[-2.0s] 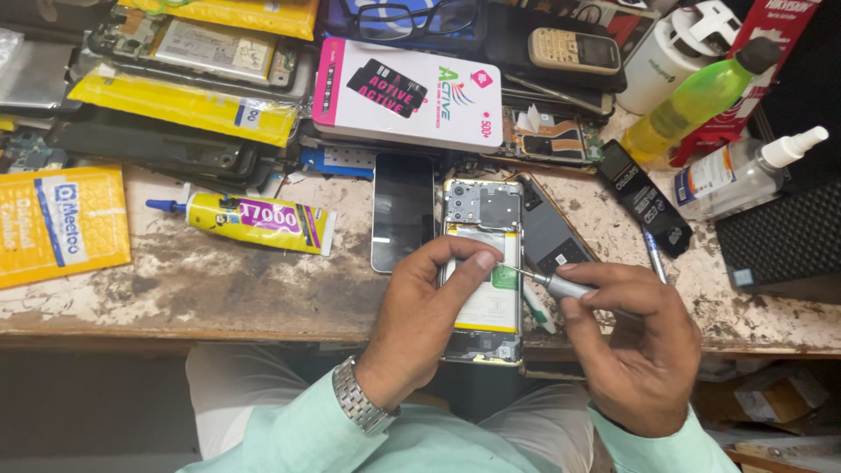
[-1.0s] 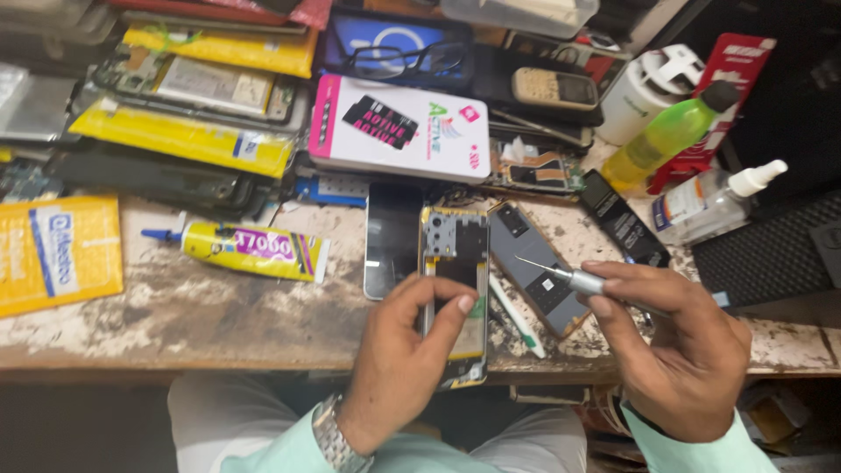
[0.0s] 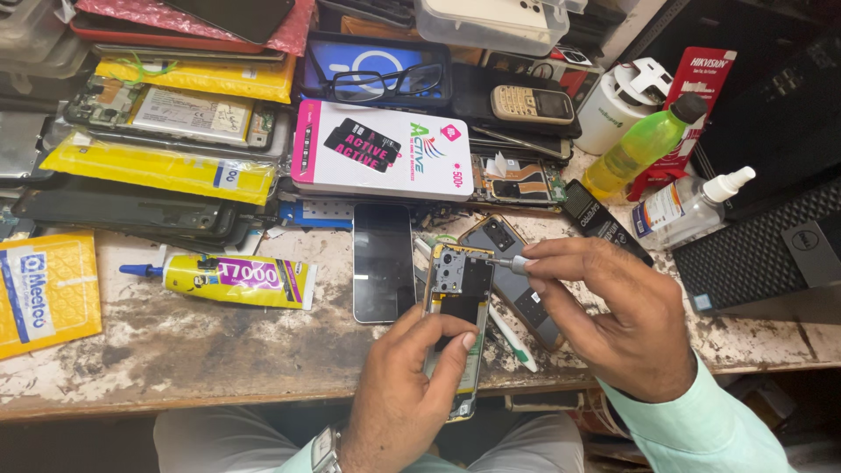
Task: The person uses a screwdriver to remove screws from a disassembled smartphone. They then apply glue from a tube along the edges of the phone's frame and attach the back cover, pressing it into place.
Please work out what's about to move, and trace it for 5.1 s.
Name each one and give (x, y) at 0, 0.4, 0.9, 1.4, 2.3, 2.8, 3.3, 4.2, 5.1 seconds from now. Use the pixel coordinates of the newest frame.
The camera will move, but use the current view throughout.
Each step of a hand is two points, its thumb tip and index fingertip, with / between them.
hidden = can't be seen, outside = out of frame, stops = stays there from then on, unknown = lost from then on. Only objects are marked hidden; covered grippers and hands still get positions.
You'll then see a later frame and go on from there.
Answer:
silver precision screwdriver: (526, 265) (524, 262) (525, 264) (513, 252) (512, 253) (516, 254) (498, 242) (523, 322) (523, 321)
left hand: (466, 338)/(469, 336) (466, 339)/(469, 337) (467, 341)/(469, 335) (465, 338)/(467, 335) (462, 336)/(464, 333) (460, 336)/(462, 331) (459, 335)/(461, 332) (439, 313)/(454, 313) (440, 312)/(457, 310)
right hand: (537, 288)/(534, 267) (538, 284)/(535, 264) (537, 286)/(534, 266) (518, 255)/(526, 225) (508, 269)/(503, 212) (503, 269)/(490, 246) (485, 245)/(486, 207) (526, 339)/(554, 320) (524, 340)/(551, 320)

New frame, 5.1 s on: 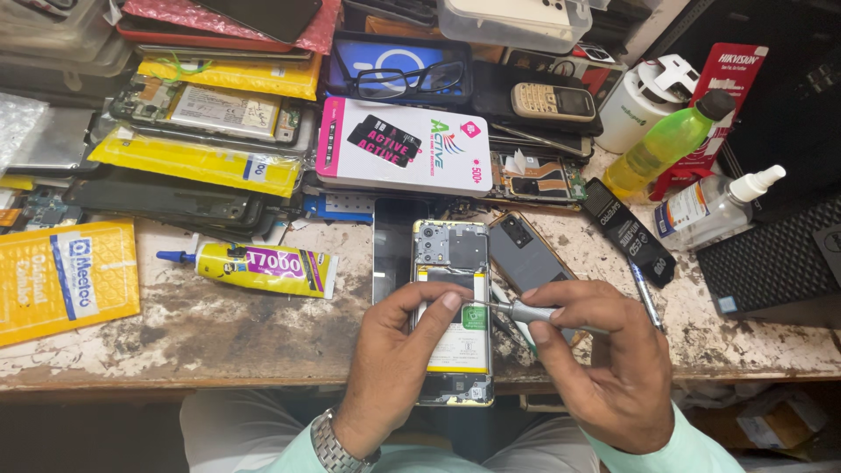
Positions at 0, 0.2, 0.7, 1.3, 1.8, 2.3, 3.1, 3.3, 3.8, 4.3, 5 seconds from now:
disassembled smartphone with exposed battery: (453, 313) (453, 314) (457, 317) (467, 324) (466, 324) (468, 324) (463, 325) stops
silver precision screwdriver: (536, 313) (534, 314) (562, 296) (541, 270) (525, 273) (530, 267) (521, 248) (515, 239) (530, 240) (560, 327) (545, 329)
left hand: (454, 302)/(471, 301) (456, 303)/(472, 300) (463, 312)/(472, 308) (477, 327)/(485, 323) (477, 326)/(485, 324) (477, 326)/(485, 323) (472, 325)/(478, 321) (471, 325)/(477, 321) (470, 320)/(477, 316) (466, 314)/(476, 315) (466, 315)/(476, 316)
right hand: (537, 331)/(564, 312) (536, 331)/(565, 314) (562, 313)/(592, 297) (543, 284)/(571, 269) (529, 304)/(535, 285) (515, 296)/(503, 253) (512, 267)/(510, 224) (510, 261)/(506, 220) (515, 263)/(517, 229) (562, 342)/(590, 325) (546, 347)/(573, 329)

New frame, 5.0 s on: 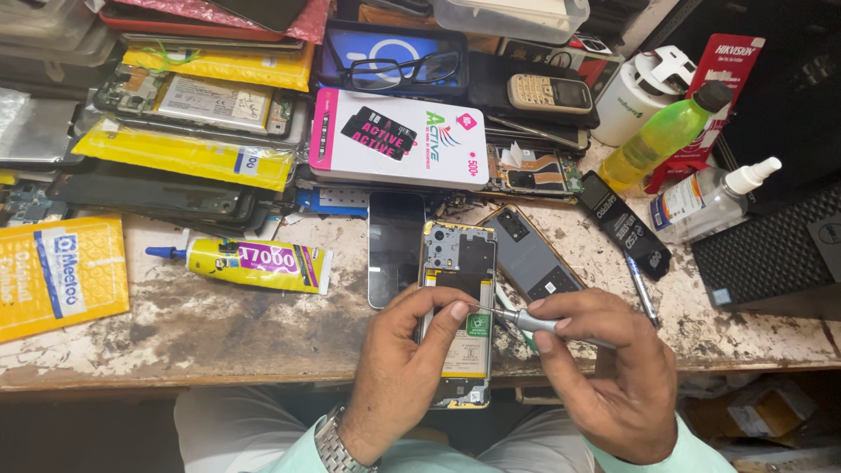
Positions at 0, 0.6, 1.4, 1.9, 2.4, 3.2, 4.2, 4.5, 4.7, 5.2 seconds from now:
silver precision screwdriver: (541, 322) (590, 277) (571, 257) (563, 254) (559, 238) (574, 231) (556, 218) (543, 230) (582, 262) (539, 316)
right hand: (542, 339)/(569, 321) (588, 291)/(621, 276) (570, 268)/(596, 254) (563, 280)/(568, 260) (559, 255)/(551, 217) (549, 257)/(537, 197) (534, 233)/(526, 200) (541, 251)/(537, 217) (578, 280)/(607, 249) (541, 333)/(570, 312)

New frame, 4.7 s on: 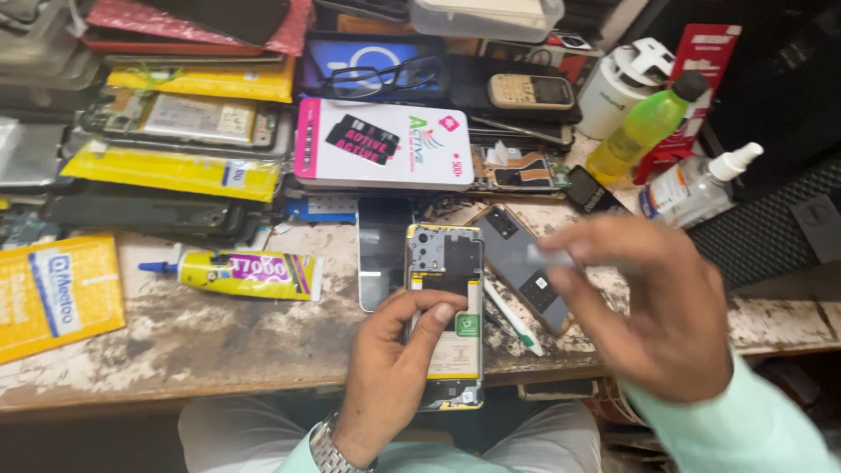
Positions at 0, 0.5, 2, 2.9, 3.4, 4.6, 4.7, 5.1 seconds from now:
disassembled smartphone with exposed battery: (444, 318) (448, 319) (414, 287) stops
silver precision screwdriver: (557, 258) (522, 313) (585, 355) (580, 361) (586, 354) stops
left hand: (446, 310)/(460, 309) (441, 308)/(460, 312) (417, 311)/(419, 253) (414, 306)/(414, 251) (415, 305)/(407, 241) (408, 303)/(395, 238) stops
right hand: (556, 275)/(578, 244) (526, 330)/(551, 308) (588, 359)/(629, 347) (584, 363)/(622, 349) (589, 354)/(627, 343) (595, 363)/(637, 352) stops

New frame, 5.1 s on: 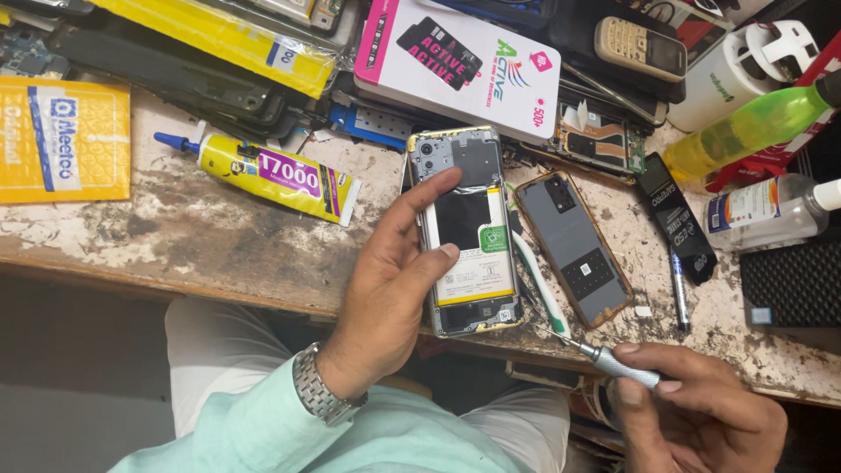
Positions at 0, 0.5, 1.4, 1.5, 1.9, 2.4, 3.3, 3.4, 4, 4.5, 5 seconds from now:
disassembled smartphone with exposed battery: (465, 231) (466, 234) (468, 224) (468, 223) (472, 223) (472, 254) (489, 274) (493, 276) (500, 281) stops
silver precision screwdriver: (628, 369) (623, 368) (543, 265) (544, 267) (542, 286) (539, 321) (638, 339) (646, 339) (608, 257) (596, 233) (597, 225)
left hand: (454, 257)/(453, 175) (457, 257)/(457, 175) (499, 337)/(444, 154) (495, 335)/(447, 153) (478, 322)/(458, 162) (465, 265)/(396, 159) (478, 284)/(437, 174) (483, 288)/(442, 177) (493, 298)/(466, 186) (490, 297)/(462, 187) (493, 299)/(472, 192)
right hand: (629, 372)/(689, 376) (621, 371)/(663, 373) (577, 284)/(587, 256) (573, 284)/(585, 257) (570, 303)/(587, 273) (563, 330)/(584, 300) (658, 340)/(695, 345) (659, 333)/(705, 341) (597, 272)/(654, 263) (594, 279)/(615, 234) (598, 255)/(631, 221)

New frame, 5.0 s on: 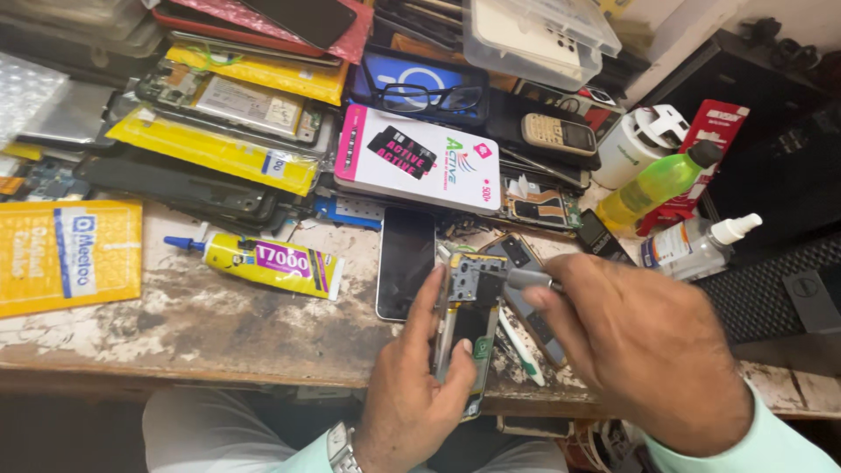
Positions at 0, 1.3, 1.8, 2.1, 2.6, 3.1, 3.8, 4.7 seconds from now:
disassembled smartphone with exposed battery: (467, 338) (464, 341) (464, 342) (462, 340) (454, 322) (446, 321) (448, 324) (465, 330)
silver precision screwdriver: (530, 279) (532, 278) (545, 278) (557, 268) (701, 222) (619, 284) (621, 271) (621, 271)
gold phone back cover with grey inside: (534, 294) (534, 294) (534, 294) (534, 294) (534, 294) (534, 294) (601, 286) (638, 274)
left hand: (463, 352)/(432, 263) (459, 351)/(425, 265) (460, 350)/(425, 264) (456, 353)/(422, 264) (450, 332)/(416, 261) (440, 325)/(409, 263) (442, 329)/(412, 264) (456, 330)/(447, 274)
right hand: (536, 301)/(554, 272) (531, 298)/(552, 274) (523, 305)/(533, 270) (509, 296)/(531, 263) (668, 236)/(689, 234) (592, 290)/(605, 287) (546, 332)/(567, 298) (563, 314)/(566, 277)

